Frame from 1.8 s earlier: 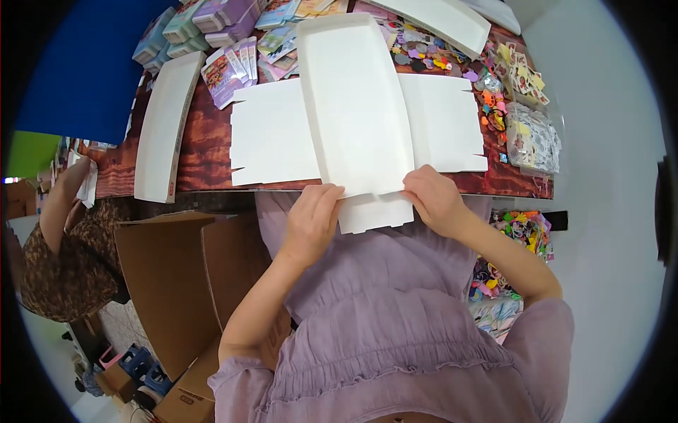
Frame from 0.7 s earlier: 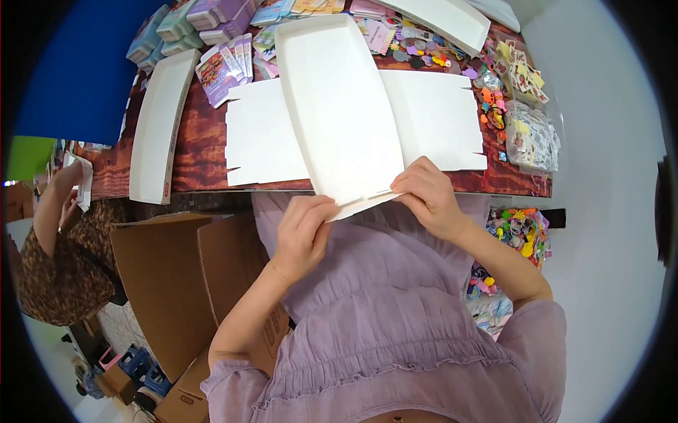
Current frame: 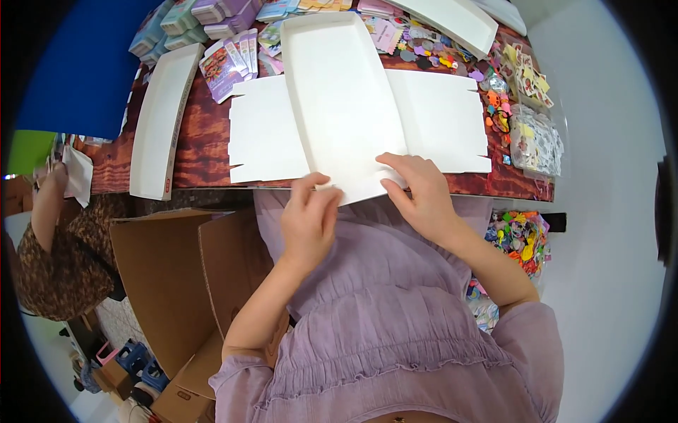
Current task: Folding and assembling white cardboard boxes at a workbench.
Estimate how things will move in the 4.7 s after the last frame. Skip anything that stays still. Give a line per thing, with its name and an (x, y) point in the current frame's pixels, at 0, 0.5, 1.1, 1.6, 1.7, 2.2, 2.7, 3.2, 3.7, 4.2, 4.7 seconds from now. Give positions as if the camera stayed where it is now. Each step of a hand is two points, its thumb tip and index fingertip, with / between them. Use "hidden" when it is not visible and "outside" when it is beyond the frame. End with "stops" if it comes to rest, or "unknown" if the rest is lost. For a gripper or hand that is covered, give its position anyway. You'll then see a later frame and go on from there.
white cardboard tray: (343, 106) (351, 108) (316, 96) (358, 82) (333, 84) (299, 94) (307, 81) (310, 94) (331, 138) (343, 140) (357, 18)
left hand: (333, 195)/(328, 183) (341, 213)/(345, 203) (291, 186)/(314, 178) (295, 172)/(310, 189) (289, 171)/(307, 188) (263, 167)/(288, 159) (272, 165)/(288, 164) (290, 157)/(308, 151) (268, 108)/(283, 107) (285, 122)/(282, 106) (282, 38)/(303, 30)
right hand: (387, 180)/(384, 163) (370, 211)/(369, 201) (341, 220)/(328, 211) (320, 214)/(317, 208) (321, 213)/(316, 204) (359, 191)/(346, 183) (347, 197)/(343, 188) (353, 220)/(345, 212) (400, 123)/(409, 67) (354, 132)/(366, 76) (373, 138)/(362, 94)

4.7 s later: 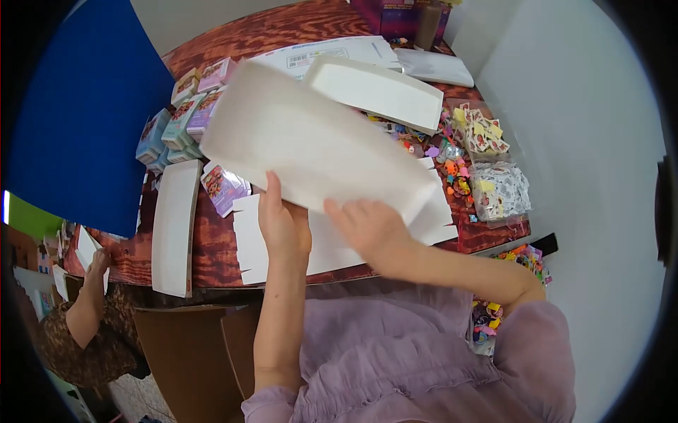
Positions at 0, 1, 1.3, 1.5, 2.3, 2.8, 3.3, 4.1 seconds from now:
white cardboard tray: (316, 146) (374, 104) stops
white cardboard tray blank: (331, 238) (342, 221) (343, 220) (344, 220) (344, 219) (340, 213) (339, 215) (333, 219)
left hand: (264, 170)/(278, 155) (347, 275)/(348, 247) (340, 268)/(345, 248) (340, 268)/(346, 247) (338, 265)/(340, 251) (334, 251)/(336, 248) (340, 237)/(348, 206) (364, 221)/(360, 188)
right hand: (350, 236)/(333, 204) (398, 256)/(389, 240) (401, 255)/(391, 237) (403, 252)/(391, 235) (404, 254)/(393, 238) (379, 240)/(376, 231) (379, 245)/(373, 237) (356, 216)/(337, 196)

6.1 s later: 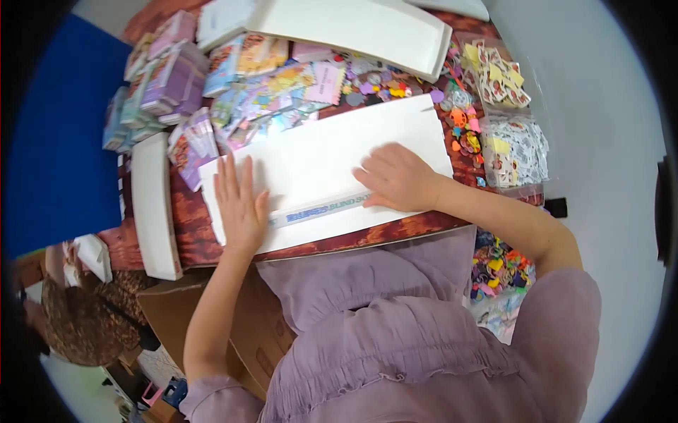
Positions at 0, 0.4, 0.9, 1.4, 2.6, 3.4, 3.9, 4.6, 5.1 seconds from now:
white cardboard tray blank: (326, 169) (314, 185) (272, 187) (330, 190) (316, 182) (319, 180) (320, 186) (313, 183) (321, 176)
left hand: (263, 191)/(249, 158) (332, 234)/(342, 226) (258, 243)/(252, 211) (274, 208)/(295, 177) (317, 219)/(319, 210) (338, 197)/(335, 182) (347, 186)/(341, 183) (271, 214)/(260, 186) (265, 215)/(253, 186)
right hand: (369, 203)/(356, 175) (343, 252)/(342, 245) (344, 135)/(325, 112) (402, 209)/(395, 207) (351, 204)/(348, 194) (345, 184)/(327, 168) (354, 182)/(338, 163) (347, 176)/(337, 165) (369, 124)/(350, 107)

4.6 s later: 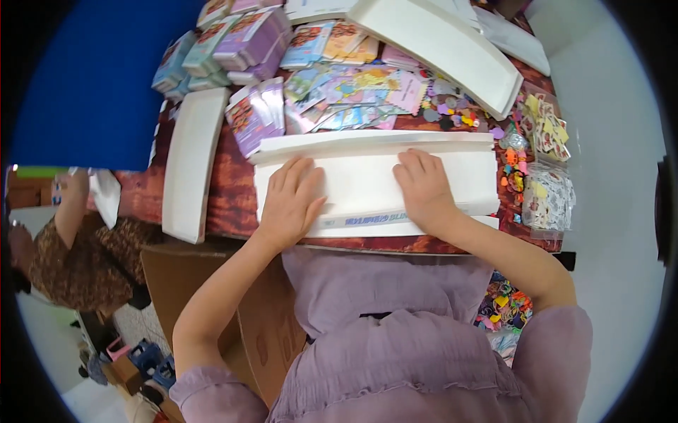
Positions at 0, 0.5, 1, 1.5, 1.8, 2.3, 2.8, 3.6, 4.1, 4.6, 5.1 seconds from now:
white cardboard tray: (440, 48) (440, 48) (455, 47) (475, 114) stops
white cardboard tray blank: (373, 182) (381, 178) (380, 176) (380, 182) (363, 210) (371, 188) (371, 186) (376, 194) (374, 191) (373, 173) (374, 167)
left hand: (319, 201)/(317, 170) (315, 200)/(311, 168) (317, 220)/(317, 187) (307, 228)/(306, 222) (313, 294)/(310, 295) (367, 255)/(360, 231) (354, 272)/(330, 243) (319, 255)/(329, 247) (335, 264)/(339, 259) (347, 256)/(351, 252) (356, 254)/(355, 253)
right hand: (405, 184)/(399, 171) (442, 142)/(433, 121) (505, 120)/(501, 115) (430, 224)/(419, 197) (428, 223)/(426, 220) (442, 144)/(432, 116) (400, 258)/(420, 226) (435, 272)/(423, 261) (430, 255)/(425, 248) (424, 252)/(422, 247) (412, 277)/(405, 259)

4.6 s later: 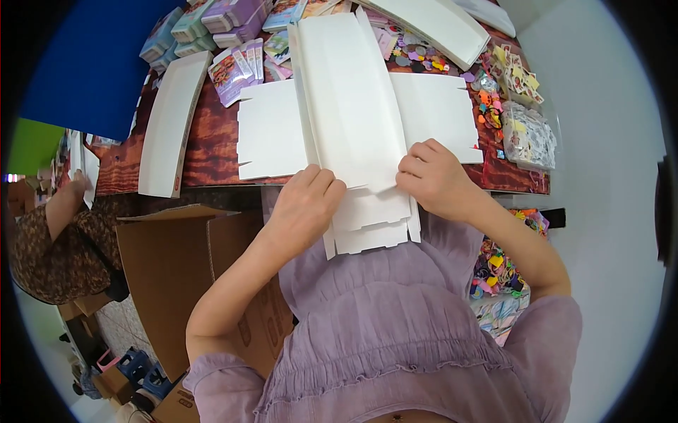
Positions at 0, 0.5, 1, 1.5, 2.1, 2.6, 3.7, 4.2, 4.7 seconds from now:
white cardboard tray blank: (350, 108) (351, 104) (351, 107) (347, 109) (347, 108) (323, 100) (308, 84) (363, 88) (375, 123)
left hand: (330, 196)/(334, 190) (338, 199)/(338, 194) (348, 233)/(344, 197) (341, 211)/(343, 203) (343, 207)/(349, 198) (327, 185)/(329, 170) (282, 155)/(302, 150) (294, 143)/(296, 160) (303, 185)/(328, 155)
right hand: (410, 187)/(407, 182) (400, 218)/(390, 195) (402, 221)/(390, 196) (392, 198)/(388, 187) (374, 195)/(370, 186) (370, 213)/(359, 203) (374, 172)/(365, 167) (393, 174)/(369, 135) (422, 119)/(418, 117)

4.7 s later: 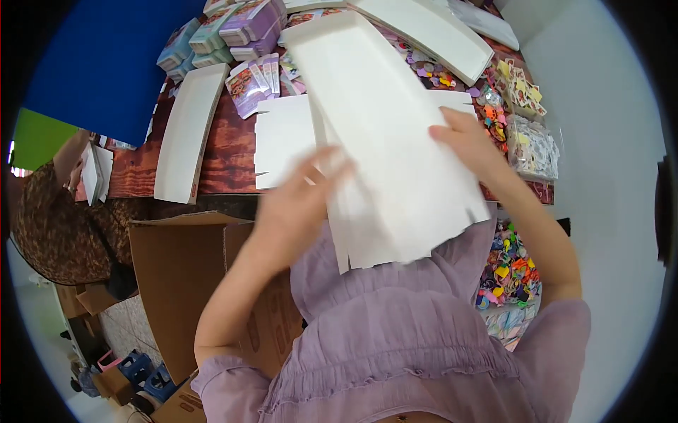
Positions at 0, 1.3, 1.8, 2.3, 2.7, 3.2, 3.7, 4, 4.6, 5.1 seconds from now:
white cardboard tray blank: (383, 137) (359, 130) (359, 130) (352, 127) (349, 129) (352, 132) (324, 109) (331, 99) (340, 92) (346, 69)
left hand: (315, 196)/(339, 168) (346, 226)/(351, 221) (361, 241)/(362, 222) (362, 218)/(356, 218) (357, 212)/(353, 202) (357, 221)/(360, 213) (317, 185)/(333, 180) (319, 179)/(337, 173) (310, 159)/(331, 159) (322, 140)/(338, 142)
right hand: (428, 133)/(424, 131) (409, 228)/(405, 215) (420, 232)/(399, 205) (404, 204)/(411, 203) (389, 203)/(397, 193) (395, 214)/(394, 206) (363, 224)/(355, 215) (365, 215)/(355, 210) (393, 187)/(382, 184) (385, 180)/(377, 173)

